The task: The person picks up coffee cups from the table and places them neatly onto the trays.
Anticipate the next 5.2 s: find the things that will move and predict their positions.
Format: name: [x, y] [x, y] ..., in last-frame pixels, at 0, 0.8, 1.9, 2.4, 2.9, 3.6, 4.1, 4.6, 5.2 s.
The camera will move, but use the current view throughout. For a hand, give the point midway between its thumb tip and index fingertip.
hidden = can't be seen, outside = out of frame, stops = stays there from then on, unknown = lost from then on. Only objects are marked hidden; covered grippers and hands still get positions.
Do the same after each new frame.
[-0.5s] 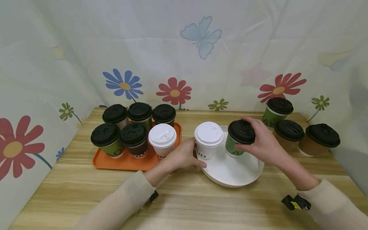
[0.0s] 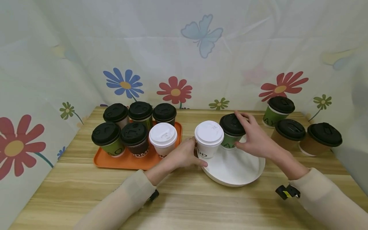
green coffee cup with black lid: [232, 130] [223, 122] stops
brown coffee cup with black lid: [287, 134] [287, 134] [287, 134] [288, 134] [285, 131] [283, 130] [283, 130] [274, 130] [252, 140]
right hand: [235, 127] [230, 121] [284, 134] [293, 131] [286, 126] [285, 126] [285, 125] [278, 126] [251, 137]

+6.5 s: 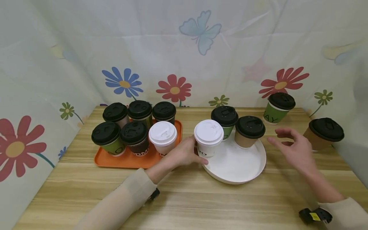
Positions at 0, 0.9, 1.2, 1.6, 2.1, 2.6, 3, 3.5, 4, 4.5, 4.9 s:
brown coffee cup with black lid: [323, 134] [323, 134] [323, 134] [321, 135] [318, 133] [301, 134] [285, 142] [267, 150] [255, 155] stops
right hand: [272, 134] [329, 137] [331, 137] [314, 130] [316, 129] [299, 132] [285, 142] [268, 150] [256, 155] [258, 153] [257, 160]

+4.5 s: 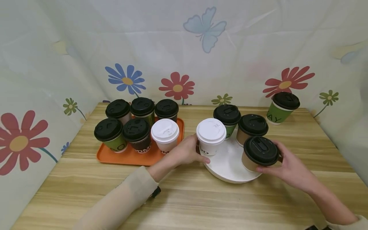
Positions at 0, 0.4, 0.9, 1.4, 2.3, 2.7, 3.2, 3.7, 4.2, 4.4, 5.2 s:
green coffee cup with black lid: [227, 119] [227, 119] [225, 119] [218, 120] [211, 140] [214, 145] [216, 148] stops
brown coffee cup with black lid: [252, 128] [252, 128] [250, 128] [242, 124] [222, 120] [217, 122] stops
brown coffee cup with black lid: [259, 154] [260, 155] [261, 153] [261, 145] [249, 128] [243, 125] stops
white coffee cup with white lid: [211, 136] [211, 136] [211, 138] [215, 146] [236, 160] [245, 161] [248, 161] stops
left hand: [210, 147] [210, 147] [209, 149] [200, 143] [205, 146] [207, 147] [210, 149] [209, 150] [210, 151] stops
right hand: [261, 153] [259, 160] [261, 160] [267, 155] [266, 138] [265, 139] [266, 136] [284, 119] [288, 111] [284, 110] [287, 110]

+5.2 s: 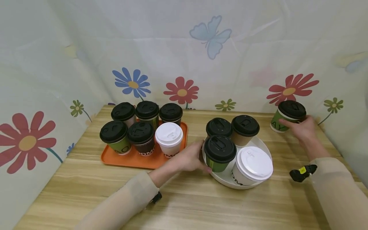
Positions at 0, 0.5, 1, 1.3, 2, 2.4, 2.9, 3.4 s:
green coffee cup with black lid: [219, 153] [219, 153] [219, 153] [219, 153] [219, 153] [219, 153] [221, 153] [231, 150]
brown coffee cup with black lid: [219, 128] [219, 128] [219, 128] [219, 128] [219, 128] [219, 128] [220, 127] [229, 125]
brown coffee cup with black lid: [244, 130] [244, 130] [244, 130] [244, 130] [244, 130] [244, 130] [245, 129] [254, 127]
green coffee cup with black lid: [288, 116] [292, 122] [288, 132] [280, 139] [268, 143] [268, 144] [269, 143] [279, 141]
round white tray: [237, 158] [237, 158] [237, 158] [237, 158] [237, 158] [237, 158] [239, 158] [248, 155]
white coffee cup with white lid: [252, 167] [252, 167] [252, 167] [252, 167] [252, 167] [252, 167] [253, 166] [263, 164]
left hand: [214, 157] [214, 156] [214, 157] [214, 156] [214, 156] [214, 156] [214, 157] [224, 154]
right hand: [290, 116] [293, 121] [287, 131] [280, 141] [270, 146] [271, 146] [267, 157] [278, 157]

